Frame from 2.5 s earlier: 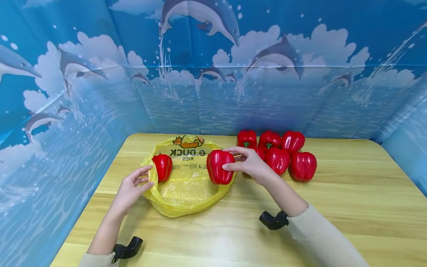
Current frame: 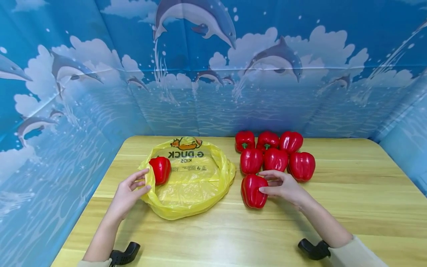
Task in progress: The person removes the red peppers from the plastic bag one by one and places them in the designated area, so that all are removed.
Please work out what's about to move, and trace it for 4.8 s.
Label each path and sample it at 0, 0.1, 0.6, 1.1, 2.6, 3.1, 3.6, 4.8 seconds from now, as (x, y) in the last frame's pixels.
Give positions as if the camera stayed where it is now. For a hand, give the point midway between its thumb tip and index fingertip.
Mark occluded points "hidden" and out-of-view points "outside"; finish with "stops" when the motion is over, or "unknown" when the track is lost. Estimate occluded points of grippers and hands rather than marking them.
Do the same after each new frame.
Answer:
right hand: (267, 181) (267, 180) (272, 171) (258, 162) (184, 154) (171, 160) (165, 161) (166, 163)

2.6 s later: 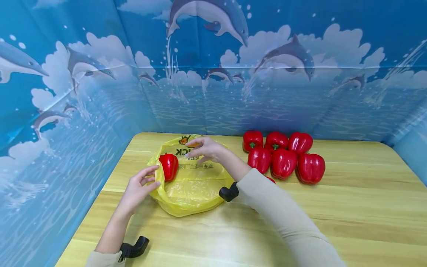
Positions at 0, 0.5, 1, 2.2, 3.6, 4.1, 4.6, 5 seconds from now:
red bell pepper: (168, 167) (168, 167) (168, 167) (168, 167) (185, 166) (198, 162) (219, 161) (240, 164)
right hand: (192, 151) (179, 157) (173, 158) (174, 160) (193, 156) (208, 153) (232, 151) (254, 154)

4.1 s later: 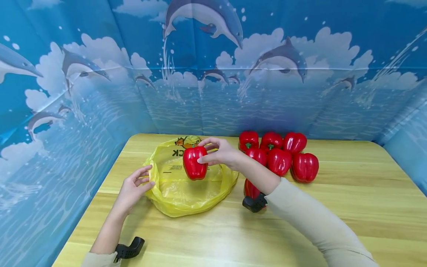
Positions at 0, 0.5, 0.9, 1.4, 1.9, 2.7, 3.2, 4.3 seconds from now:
red bell pepper: (195, 162) (216, 161) (236, 163) (256, 164) (275, 169) (287, 183) (288, 191) (284, 192)
right hand: (205, 153) (228, 151) (250, 154) (271, 156) (289, 162) (303, 175) (302, 183) (298, 185)

